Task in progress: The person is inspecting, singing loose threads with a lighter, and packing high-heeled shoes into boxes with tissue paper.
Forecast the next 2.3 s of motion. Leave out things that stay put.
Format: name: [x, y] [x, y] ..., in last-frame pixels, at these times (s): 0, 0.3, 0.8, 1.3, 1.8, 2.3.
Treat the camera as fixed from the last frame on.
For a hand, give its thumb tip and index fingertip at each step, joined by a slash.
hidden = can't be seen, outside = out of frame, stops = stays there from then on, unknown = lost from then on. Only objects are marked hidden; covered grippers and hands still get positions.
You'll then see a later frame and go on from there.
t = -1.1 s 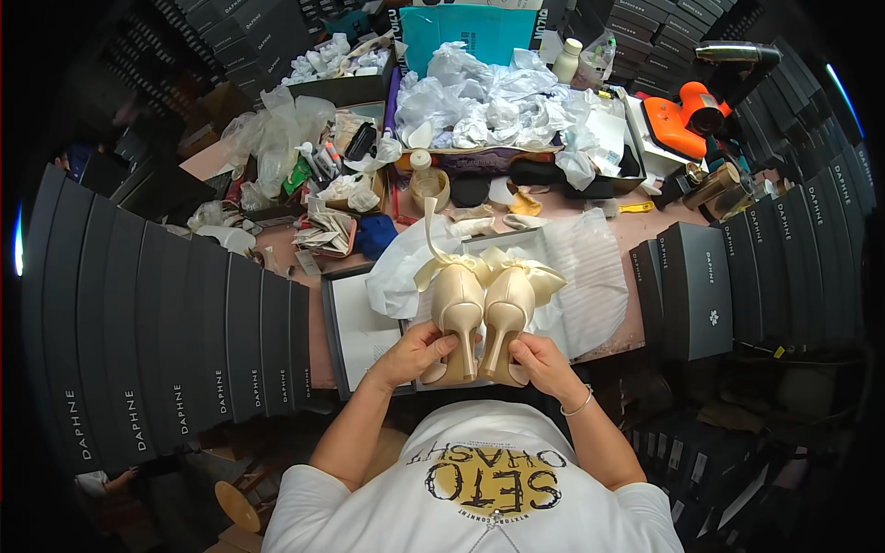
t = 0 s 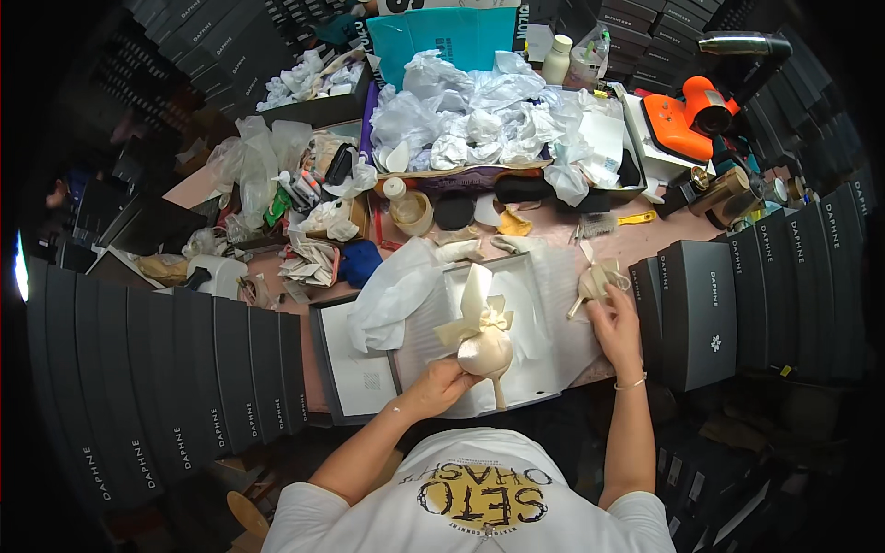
cream satin high-heeled shoe with ribbon: [484, 346] [476, 359] [433, 373] [544, 385] [447, 375] [454, 406]
cream satin high-heeled shoe with ribbon: [602, 292] [601, 317] stops
translucent white shoe bag: [394, 293] [394, 293] [394, 293] [418, 286] [400, 325] [413, 353]
left hand: [479, 379]/[485, 366] [428, 368]/[410, 336] [394, 357]/[418, 346] [436, 249]/[430, 251] [393, 367]/[382, 369] [397, 355]/[395, 337]
right hand: [590, 308]/[606, 282] [482, 401]/[496, 358] [472, 454]/[465, 390] [566, 444]/[549, 382] [494, 407]/[448, 361] [494, 424]/[452, 394]

